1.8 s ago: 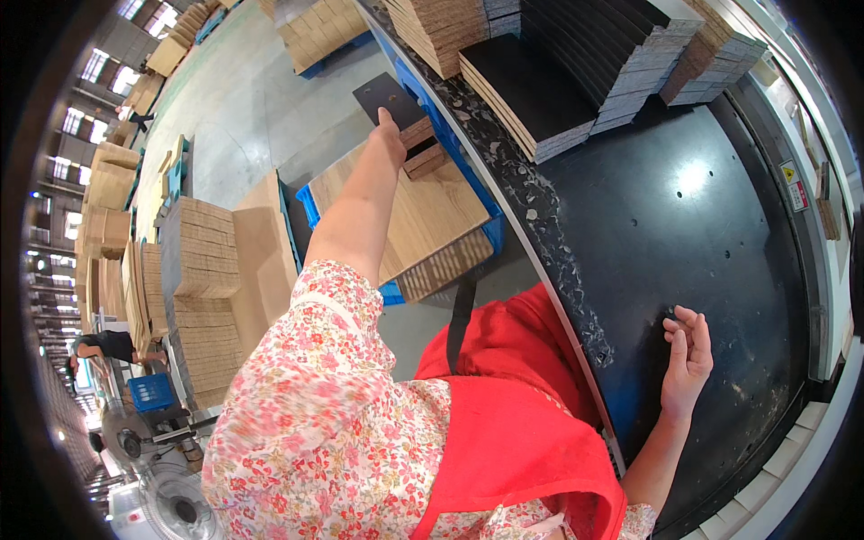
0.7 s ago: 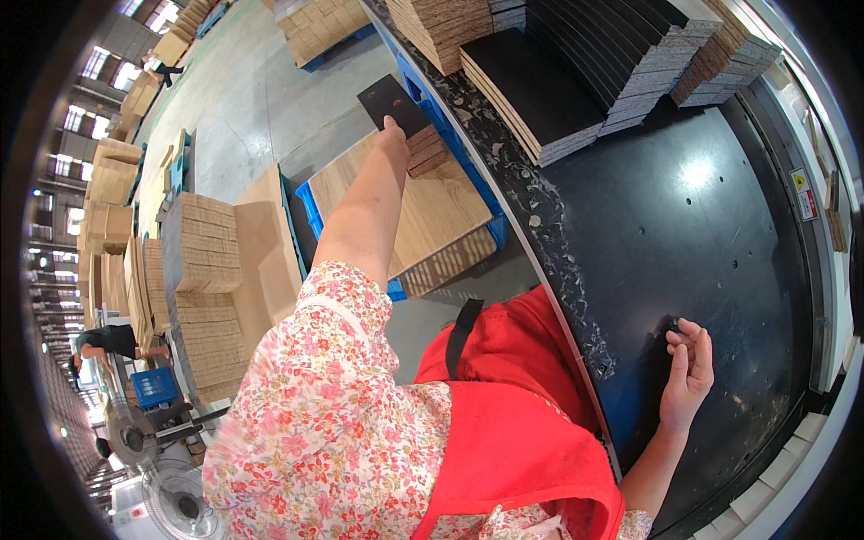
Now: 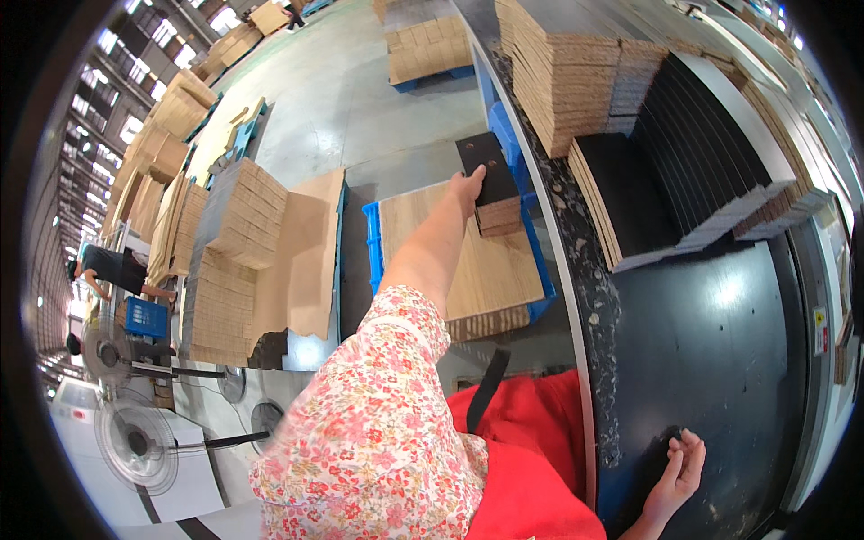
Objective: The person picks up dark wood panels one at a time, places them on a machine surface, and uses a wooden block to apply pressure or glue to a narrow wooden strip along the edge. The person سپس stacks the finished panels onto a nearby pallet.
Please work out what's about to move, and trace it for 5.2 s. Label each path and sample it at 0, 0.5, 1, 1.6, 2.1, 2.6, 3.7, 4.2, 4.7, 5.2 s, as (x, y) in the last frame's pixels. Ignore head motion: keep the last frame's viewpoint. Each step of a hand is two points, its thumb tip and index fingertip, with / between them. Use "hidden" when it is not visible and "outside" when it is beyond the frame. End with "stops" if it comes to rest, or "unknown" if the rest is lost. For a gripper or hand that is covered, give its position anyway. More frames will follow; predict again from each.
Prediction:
left hand: (483, 162)/(474, 174) (463, 145)/(473, 152) (466, 147)/(478, 155) (462, 144)/(479, 151) (474, 163)/(463, 158) (647, 316)/(654, 295) (652, 343)/(664, 329) (650, 335)/(663, 323) (742, 210)/(725, 128) (719, 140)/(698, 86)
right hand: (682, 451)/(690, 431) (682, 458)/(686, 441) (674, 453)/(679, 446) (667, 458)/(675, 449) (670, 452)/(676, 443) outside outside outside outside (735, 457)/(755, 454)

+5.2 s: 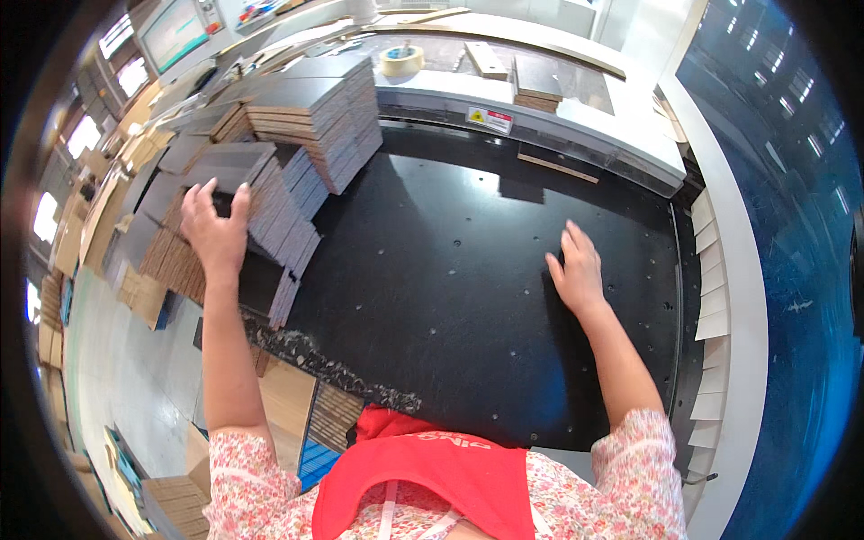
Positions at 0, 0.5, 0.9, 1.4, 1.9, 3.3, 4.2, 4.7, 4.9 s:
dark wood panel with two holes: (559, 161) (531, 170) (501, 264) (479, 315) (472, 324) (480, 335) stops
plain dark wood panel: (261, 283) (261, 283) (261, 283) (245, 277) (237, 312) (649, 210) (661, 205) stops
left hand: (241, 191)/(209, 180) (214, 252)/(178, 243) (268, 286)/(226, 293) (283, 285)/(237, 289) (256, 334)/(257, 332) (386, 263)/(380, 245) (396, 270)/(385, 250) stops
right hand: (551, 258)/(563, 233) (535, 201)/(539, 185) (528, 297)/(526, 282) (515, 345)/(510, 338) (508, 351)/(502, 345) (629, 224)/(643, 225) (633, 198)/(669, 214) stops

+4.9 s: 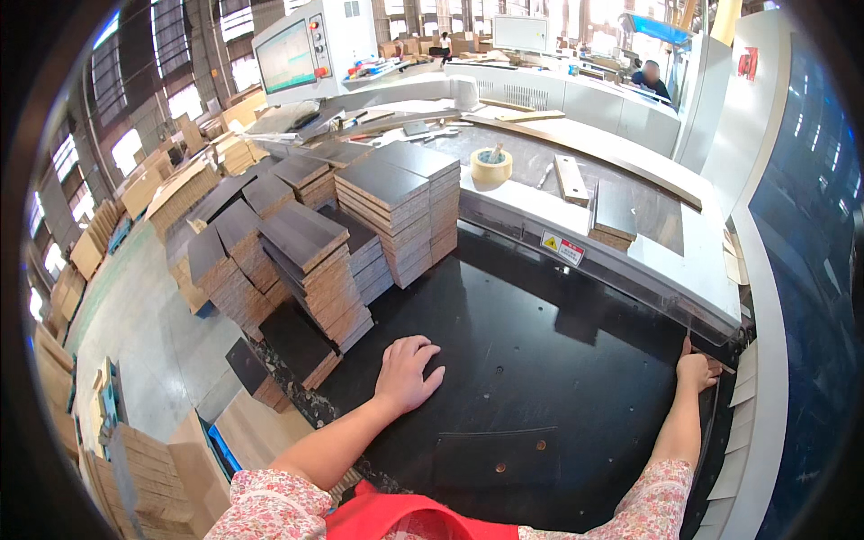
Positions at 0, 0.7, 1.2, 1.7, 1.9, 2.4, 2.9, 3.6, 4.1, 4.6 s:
dark wood panel with two holes: (495, 458) (495, 458) (625, 407) (713, 419) (718, 408) (720, 409) (724, 392) (721, 378) (663, 387) (697, 365)
plain dark wood panel: (714, 351) (687, 368) hidden hidden hidden hidden hidden hidden hidden hidden
right hand: (688, 339)/(718, 359) (537, 468)/(557, 419) (613, 434)/(654, 401) (712, 419)/(733, 403) (719, 400)/(736, 393) (722, 397)/(736, 394) (729, 379)/(731, 374) (724, 380)/(725, 380) (657, 394)/(664, 391) (680, 369)/(717, 341)

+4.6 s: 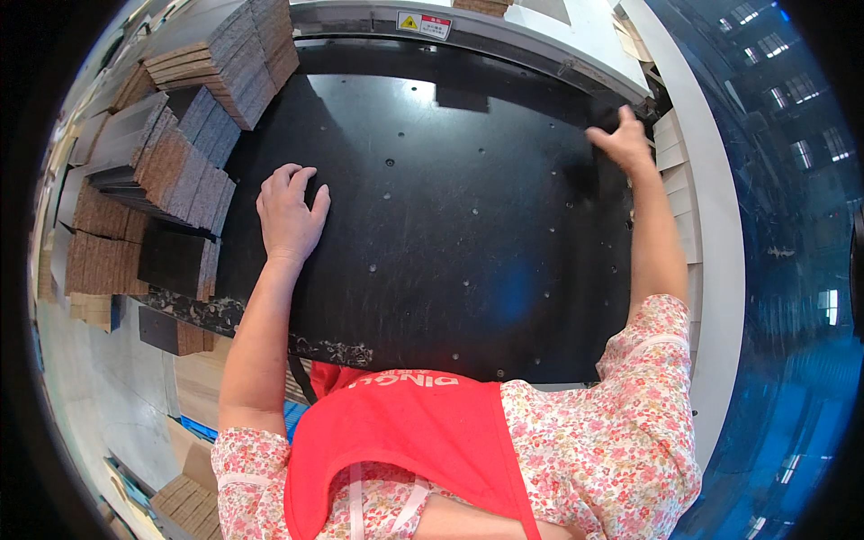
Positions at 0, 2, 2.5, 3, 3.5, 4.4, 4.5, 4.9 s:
dark wood panel with two holes: (607, 128) (432, 225) (314, 280) (241, 281) stops
plain dark wood panel: (171, 261) (171, 261) (171, 261) (168, 261) (169, 266) (330, 358) (358, 339) (414, 250)
left hand: (320, 190)/(309, 172) (359, 233)/(336, 188) (294, 271)/(284, 261) (224, 267)/(200, 278) (193, 293)/(170, 296) (316, 329)/(307, 314) (346, 317)/(338, 301) (340, 254)/(333, 246)
right hand: (589, 133)/(622, 107) (445, 157)/(386, 190) (413, 206)/(392, 219) (436, 210)/(415, 207) (437, 215)/(414, 209) (366, 322)/(341, 281) (395, 304)/(378, 258) (471, 262)/(473, 219)

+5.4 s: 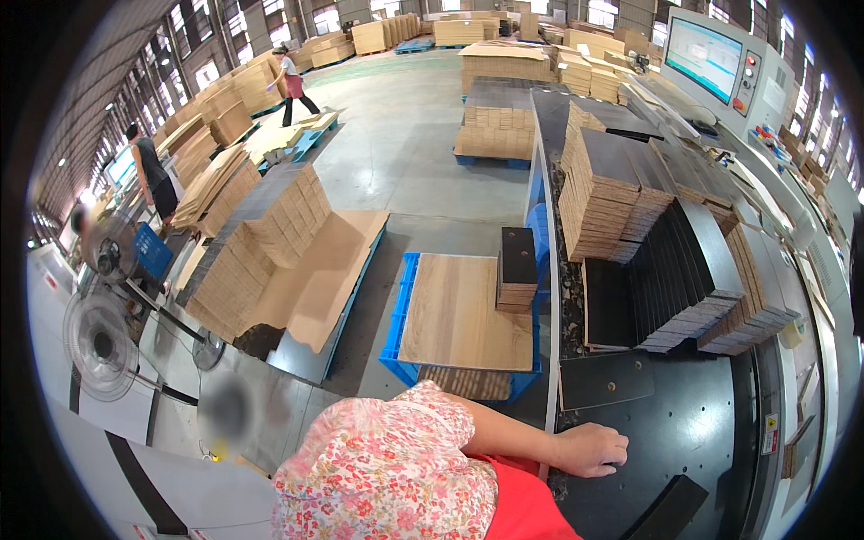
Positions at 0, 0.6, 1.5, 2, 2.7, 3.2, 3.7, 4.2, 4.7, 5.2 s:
plain dark wood panel: (668, 510) (673, 504) (693, 528) outside outside hidden hidden outside outside outside

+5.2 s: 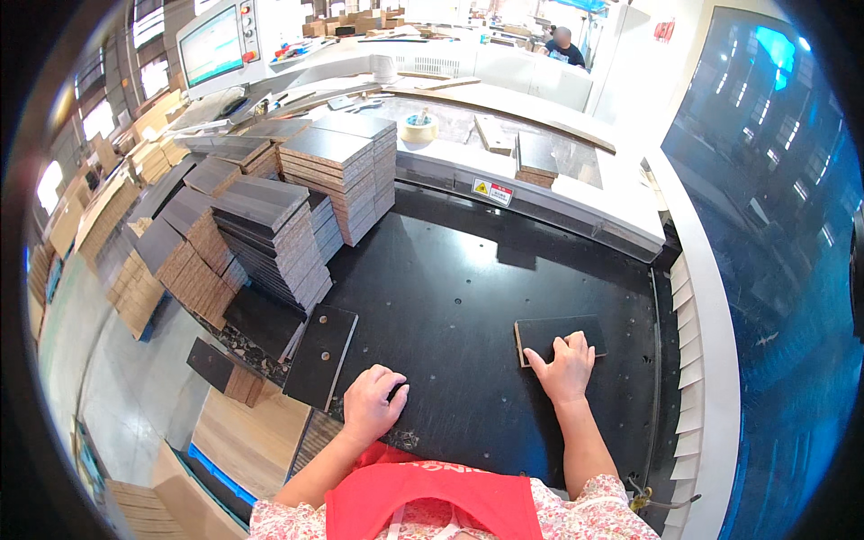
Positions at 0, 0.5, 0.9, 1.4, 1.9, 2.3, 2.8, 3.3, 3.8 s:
right hand: (528, 355)/(555, 349) (523, 358)/(553, 345) (528, 362)/(557, 345) (516, 364)/(548, 354) (516, 367)/(549, 354) (518, 371)/(548, 356) (522, 372)/(548, 356) (525, 370)/(551, 356) (530, 367)/(554, 354)

